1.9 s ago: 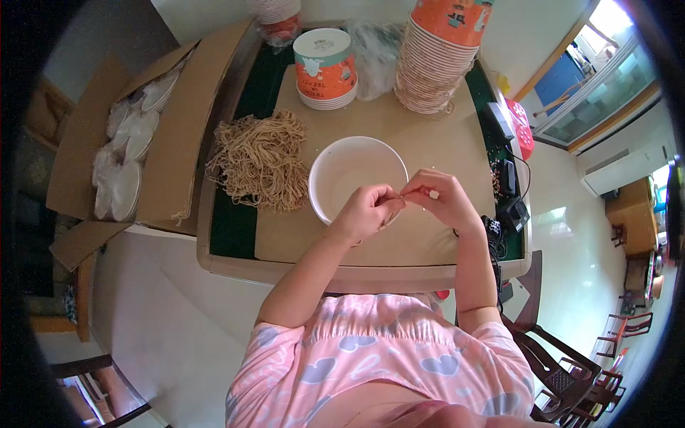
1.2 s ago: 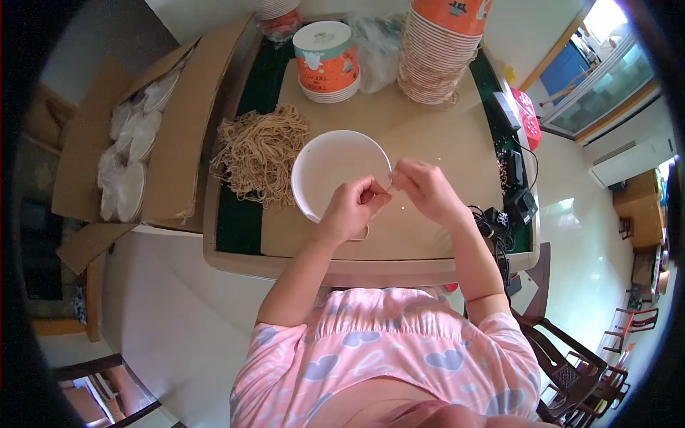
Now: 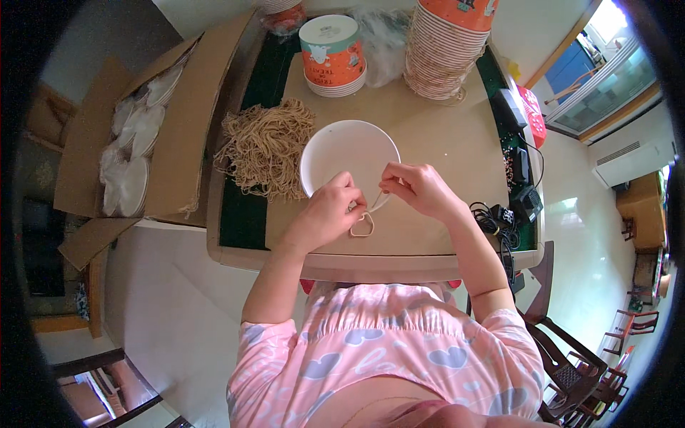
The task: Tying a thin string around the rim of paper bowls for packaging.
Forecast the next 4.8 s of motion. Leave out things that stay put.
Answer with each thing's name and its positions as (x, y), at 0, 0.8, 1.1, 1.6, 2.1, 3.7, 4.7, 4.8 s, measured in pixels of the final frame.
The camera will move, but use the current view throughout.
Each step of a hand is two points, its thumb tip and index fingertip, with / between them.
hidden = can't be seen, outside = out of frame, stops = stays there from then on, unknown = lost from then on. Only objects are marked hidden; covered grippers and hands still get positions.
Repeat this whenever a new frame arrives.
thin beige string: (368, 212) (379, 209) (375, 213) (380, 213) (379, 207) stops
left hand: (362, 211)/(360, 205) (371, 201)/(374, 201) (373, 203)/(388, 195) (391, 196)/(386, 191) (383, 179)/(387, 190) (380, 196)/(382, 197) (378, 192)/(378, 188) (376, 190)/(376, 187)

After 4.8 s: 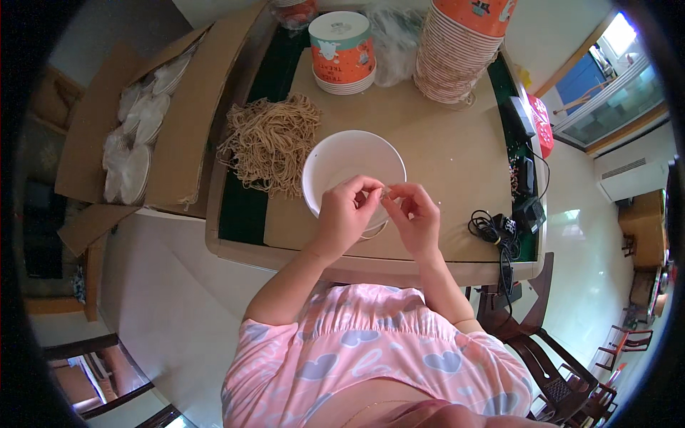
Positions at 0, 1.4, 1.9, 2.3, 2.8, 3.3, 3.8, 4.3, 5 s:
orange paper bowl with white interior: (354, 175) (354, 179) (352, 183) (353, 183) (352, 183) (349, 178) (382, 185) (381, 179) (378, 185)
thin beige string: (383, 207) (381, 194) (377, 193) (388, 187) (395, 201) (376, 212) (307, 189) (309, 235) (326, 179)
left hand: (379, 192)/(380, 189) (377, 190)/(375, 189) (373, 185)/(367, 186) (385, 187)/(379, 183) (389, 192)/(387, 199) (397, 166)/(402, 178) (301, 165)/(317, 171) (302, 189)/(316, 194) (312, 153)/(329, 151)
right hand: (387, 200)/(393, 191) (384, 198)/(388, 194) (384, 198)/(387, 196) (391, 192)/(395, 187) (401, 205)/(405, 202) (398, 198)/(413, 170) (412, 148)/(412, 134) (625, 251)/(628, 244) (494, 294)/(504, 306)

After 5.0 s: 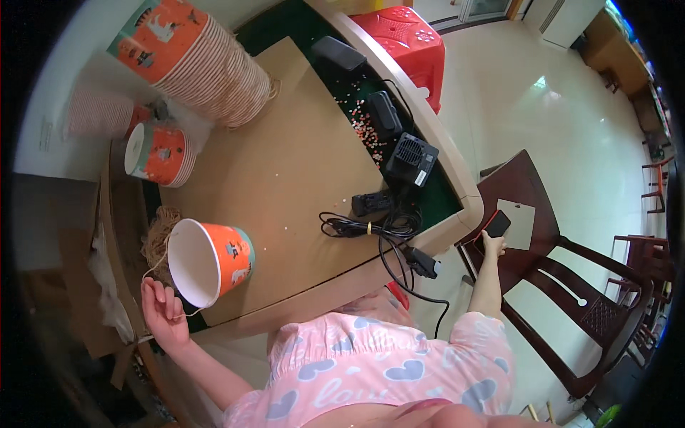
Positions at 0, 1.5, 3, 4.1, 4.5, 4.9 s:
orange paper bowl with white interior: (209, 262) (187, 265) (196, 247) (196, 256) stops
thin beige string: (161, 294) (173, 299) (210, 274) (218, 290) (210, 283) (207, 273)
left hand: (143, 287)/(149, 279) (157, 299)/(157, 291) (215, 266)/(212, 253) (218, 285)/(212, 268) (230, 292)/(225, 280) (220, 277)/(219, 282)
right hand: (480, 233)/(502, 238) (190, 299)/(194, 292) (227, 272)/(229, 272) (231, 283)/(237, 285) (224, 295)/(231, 297) (230, 286)/(229, 281)

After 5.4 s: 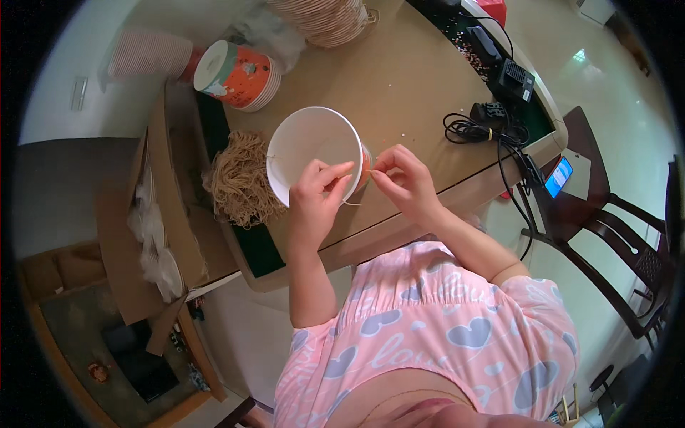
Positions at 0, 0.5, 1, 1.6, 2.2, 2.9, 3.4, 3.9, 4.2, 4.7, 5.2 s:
orange paper bowl with white interior: (318, 157) (318, 157) (310, 160) (316, 142) (322, 140) (323, 137) (322, 136) (322, 136) (319, 134) (321, 127) (311, 136)
thin beige string: (349, 187) (353, 178) (335, 165) (359, 164) (346, 161) (356, 152) (359, 148) (358, 150) (362, 152) (358, 139) (345, 141)
left hand: (346, 179)/(349, 164) (354, 174)/(354, 165) (314, 158)/(313, 149) (368, 181)/(344, 151) (358, 170)/(347, 173) (365, 154)/(363, 154) (363, 153)/(361, 152) (359, 155)/(356, 155) (356, 160)/(354, 158) (358, 152)/(354, 152) (351, 140)/(354, 143)
right hand: (374, 175)/(377, 171) (367, 173)/(367, 167) (351, 160)/(352, 152) (362, 152)/(363, 148) (369, 152)/(370, 148) (374, 131)/(369, 133) (368, 137)/(364, 132) (369, 133)/(374, 132) (369, 131)/(373, 133) (367, 128)/(370, 129) (360, 136)/(356, 133)

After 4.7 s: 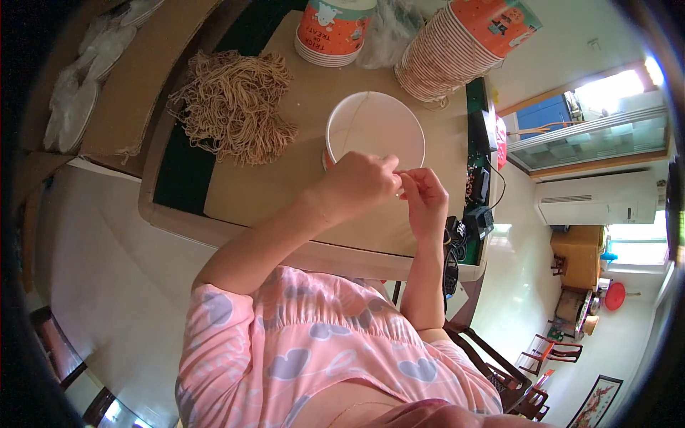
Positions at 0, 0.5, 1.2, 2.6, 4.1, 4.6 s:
orange paper bowl with white interior: (375, 139) (363, 137) (354, 137) (354, 141) (359, 149) (358, 149)
thin beige string: (392, 175) (383, 168) stops
left hand: (387, 185)/(383, 182) (391, 173)/(386, 176) (389, 175)/(387, 173) (382, 170)/(380, 168) (375, 171)/(372, 168) (376, 163)/(371, 162)
right hand: (403, 175)/(403, 177) (399, 177)/(398, 172) (392, 184)/(394, 171) (389, 180)/(396, 176) (387, 177)/(387, 174) (385, 177)/(384, 175)

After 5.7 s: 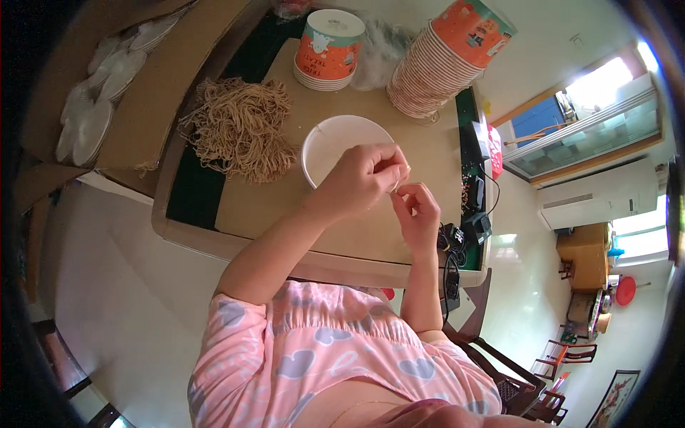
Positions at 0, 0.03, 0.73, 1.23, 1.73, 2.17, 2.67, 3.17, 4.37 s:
orange paper bowl with white interior: (347, 158) (347, 158) (370, 174) (377, 201) (379, 191) (411, 122) outside (485, 25) (464, 24)
thin beige string: (395, 186) (396, 186) (370, 135) (346, 168) (368, 144) (408, 115) hidden hidden hidden
left hand: (402, 174)/(398, 181) (404, 173)/(400, 180) (340, 123)/(336, 125) (341, 179)/(336, 179) (341, 147)/(346, 143) (363, 105)/(381, 69) outside (506, 19)/(521, 13) (292, 205)/(292, 190)
right hand: (395, 195)/(401, 193) (394, 196)/(399, 194) (411, 148)/(413, 141) (396, 173)/(390, 173) (409, 152)/(399, 148) (451, 139)/(440, 82) outside (477, 17)/(473, 15) (344, 44)/(346, 30)

